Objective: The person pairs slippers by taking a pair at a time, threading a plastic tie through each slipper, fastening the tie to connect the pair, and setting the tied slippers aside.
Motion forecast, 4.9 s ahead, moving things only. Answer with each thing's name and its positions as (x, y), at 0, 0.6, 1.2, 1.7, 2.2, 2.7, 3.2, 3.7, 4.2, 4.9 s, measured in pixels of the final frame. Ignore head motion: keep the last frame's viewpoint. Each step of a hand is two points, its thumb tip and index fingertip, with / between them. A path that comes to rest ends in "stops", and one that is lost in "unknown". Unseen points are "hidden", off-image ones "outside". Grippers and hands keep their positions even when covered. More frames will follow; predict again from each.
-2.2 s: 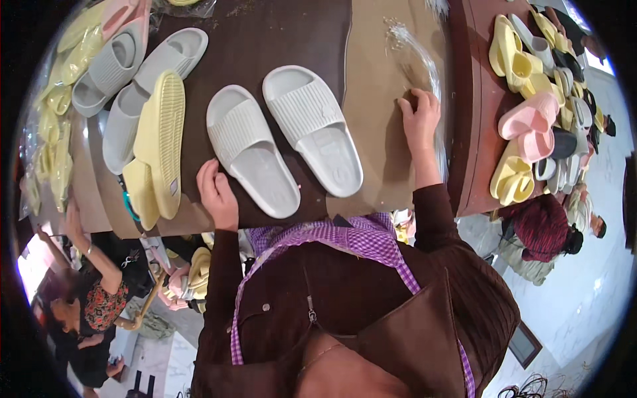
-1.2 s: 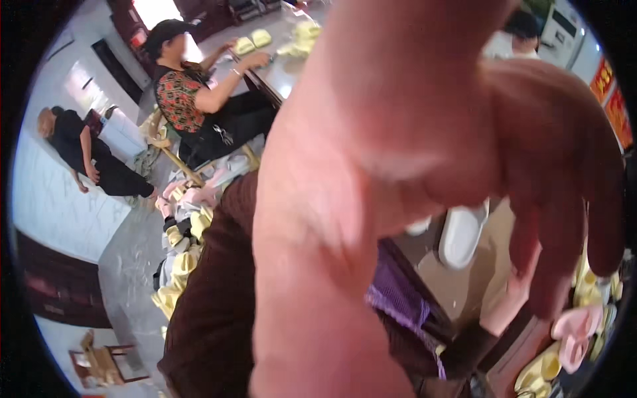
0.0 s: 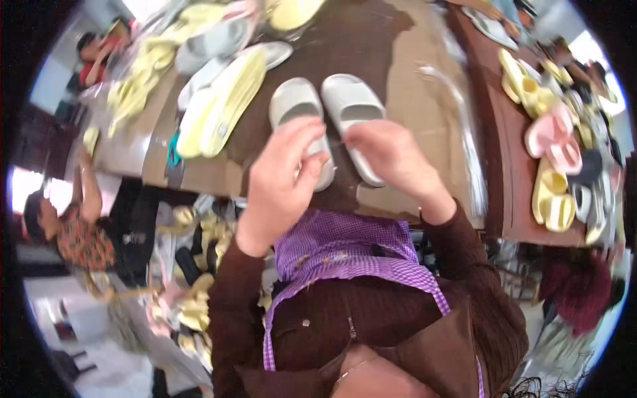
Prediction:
thin clear plastic tie: hidden (355, 183) (365, 163) (368, 202) (369, 174) (363, 132) (364, 100) (364, 70) stops
left hand: (315, 153)/(319, 128) (348, 193)/(349, 188) (355, 209)/(354, 206) (362, 213)/(363, 209) (366, 199)/(363, 200) (356, 161)/(357, 161) (361, 155)/(362, 149) (347, 169)/(345, 163) (327, 183)/(326, 182) (324, 162)/(323, 161)
right hand: (360, 142)/(356, 133) (379, 182)/(374, 177) (381, 196)/(378, 192) (392, 211)/(389, 206) (388, 176)/(382, 174) (377, 126)/(371, 120) (361, 80)/(365, 81) (365, 71)/(367, 71) (365, 74)/(367, 73) (362, 75)/(363, 75)

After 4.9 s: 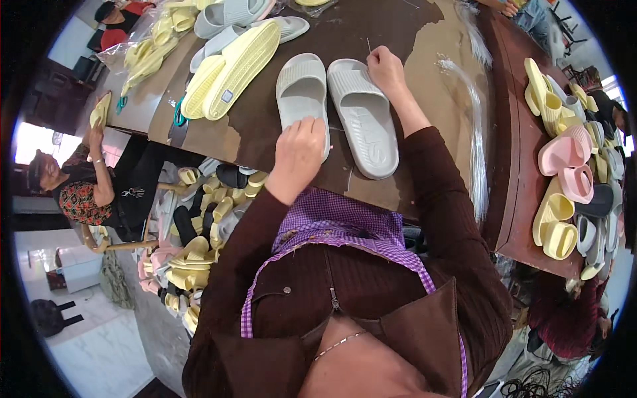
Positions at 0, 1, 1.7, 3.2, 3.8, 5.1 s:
light gray slipper: (303, 99) (303, 99) (303, 103) (298, 127) (288, 149) (288, 149)
light gray slipper: (362, 116) (362, 116) (362, 116) (345, 131) (334, 146) (334, 146)
thin clear plastic tie: (369, 50) (366, 53) (358, 52) (333, 50) (319, 65) (299, 73)
left hand: (317, 135)/(316, 134) (312, 112)/(310, 111) (312, 87)/(312, 83) (298, 102)/(300, 91) (319, 71)/(320, 73) (287, 71)/(292, 72)
right hand: (371, 55)/(373, 55) (368, 59)/(370, 59) (362, 59)/(363, 57) (340, 48)/(340, 47) (326, 63)/(325, 62) (309, 77)/(309, 76)

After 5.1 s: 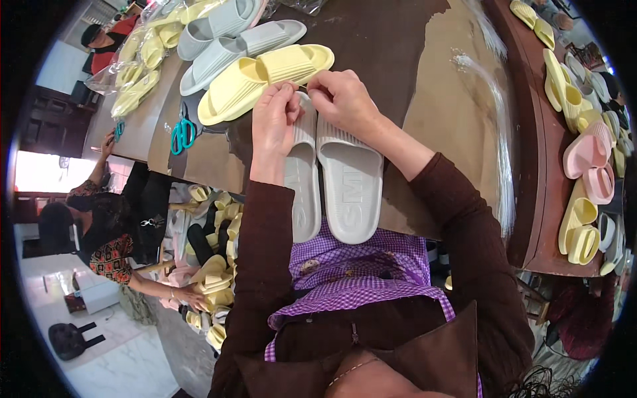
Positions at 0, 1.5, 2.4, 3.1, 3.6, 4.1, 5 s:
light gray slipper: (302, 174) (302, 174) (302, 174) (301, 167) (372, 197) (449, 140) hidden
light gray slipper: (349, 171) (349, 171) (349, 171) (349, 171) (430, 174) (496, 160) hidden
thin clear plastic tie: (303, 87) (307, 94) (304, 96) (346, 94) (381, 95) hidden hidden
yellow ribbed slipper: hidden (308, 62) (308, 62) (308, 62) (308, 62) (308, 62) (316, 90)
left hand: (288, 86)/(294, 86) (303, 92)/(304, 92) (297, 98)/(300, 95) (277, 175)/(268, 157) (343, 216)/(345, 182) (403, 184)/(406, 160) (276, 102)/(275, 101)
right hand: (315, 91)/(315, 90) (317, 96)/(316, 94) (312, 96)/(310, 93) (408, 173)/(407, 148) (458, 200)/(442, 187) (496, 184)/(486, 163) (485, 113)/(477, 101)

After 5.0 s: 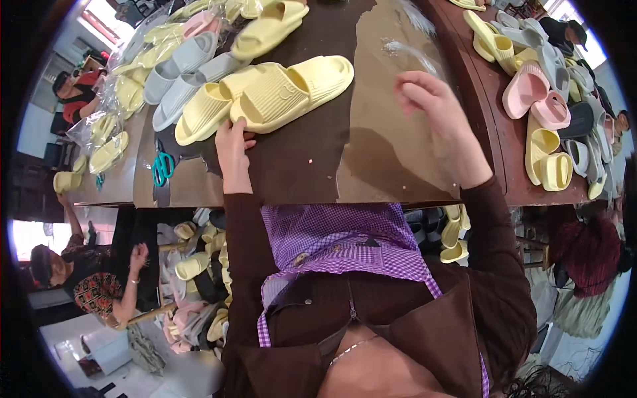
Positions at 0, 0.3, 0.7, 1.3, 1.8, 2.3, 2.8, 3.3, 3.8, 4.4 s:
yellow ribbed slipper: (271, 102) (276, 121) (269, 140) (268, 146) (265, 158) (260, 161) (253, 156) (245, 161) (273, 160) (281, 151)
yellow ribbed slipper: (320, 80) (337, 92) (331, 106) (337, 113) (328, 123) (336, 121) (329, 121) (335, 120) (356, 121) (340, 142)
left hand: (239, 121)/(238, 122) (245, 139)/(247, 130) (238, 156)/(237, 149) (239, 173)/(234, 162) (243, 180)/(236, 173) (235, 182)/(230, 176) (225, 184)/(229, 172) (210, 185)/(217, 176) (223, 128)/(231, 125) (224, 167)/(232, 45)
right hand: (415, 81)/(407, 74) (374, 78)/(367, 77) (369, 75)/(359, 80) (382, 80)/(370, 83) (367, 93)/(360, 104) (371, 93)/(363, 99) (367, 99)/(358, 100) (373, 96)/(364, 97) (344, 51)/(333, 45) (359, 100)/(341, 92)

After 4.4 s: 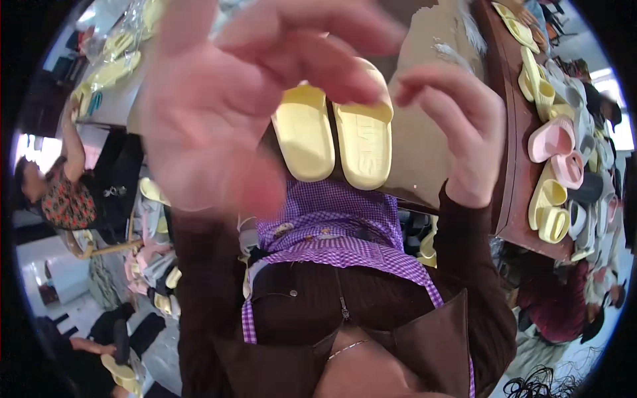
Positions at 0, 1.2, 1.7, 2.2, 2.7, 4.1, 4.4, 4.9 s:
gray ribbed slipper: hidden (239, 111) (239, 111) (239, 111) (239, 111) (240, 121) (226, 127) (243, 156)
gray ribbed slipper: hidden hidden hidden hidden hidden (226, 170) (155, 208) (182, 181)
left hand: (295, 104)/outside (274, 116)/(276, 91) (253, 142)/(242, 124) (195, 145)/(178, 135) (182, 173)/(175, 171) (228, 190)/(224, 190) (185, 240)/(177, 240) (214, 258)/(205, 258)
right hand: (432, 92)/(413, 75) (479, 107)/(483, 106) (494, 106)/(494, 108) (522, 105)/(521, 106) (499, 110)/(503, 103) (280, 147)/(273, 121) (275, 143)/(266, 119) (287, 82)/(284, 46)

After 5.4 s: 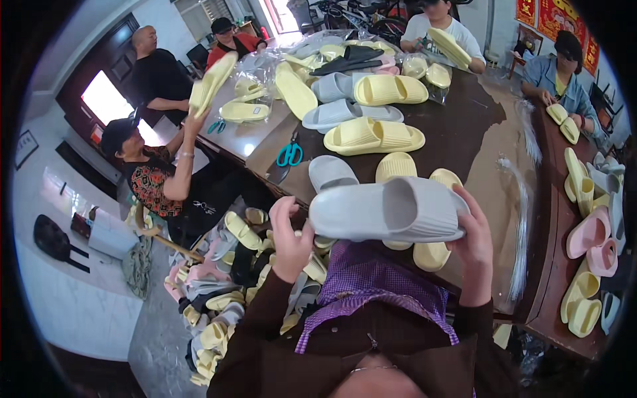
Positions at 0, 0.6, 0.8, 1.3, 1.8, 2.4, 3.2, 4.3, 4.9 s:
gray ribbed slipper: (332, 174) (339, 180) (329, 185) (324, 124) (352, 78) stops
gray ribbed slipper: (390, 211) (383, 215) (361, 213) (338, 185) (338, 82) stops
thin clear plastic tie: hidden hidden hidden hidden hidden (523, 202) (511, 199) (521, 199) hidden
left hand: (313, 224)/(311, 217) (356, 230)/(361, 237) (355, 236)/(360, 241) (326, 200)/(332, 190) (323, 123)/(322, 121) (383, 184)/(383, 172) (495, 214)/(504, 200) (407, 184)/(408, 180) (391, 221)/(391, 217)
right hand: (456, 215)/(449, 191) (407, 246)/(416, 222) (381, 250)/(386, 225) (373, 246)/(372, 216) (485, 243)/(486, 234) (521, 205)/(525, 205) (520, 202)/(520, 198) (521, 206)/(521, 206) (487, 222)/(489, 205)

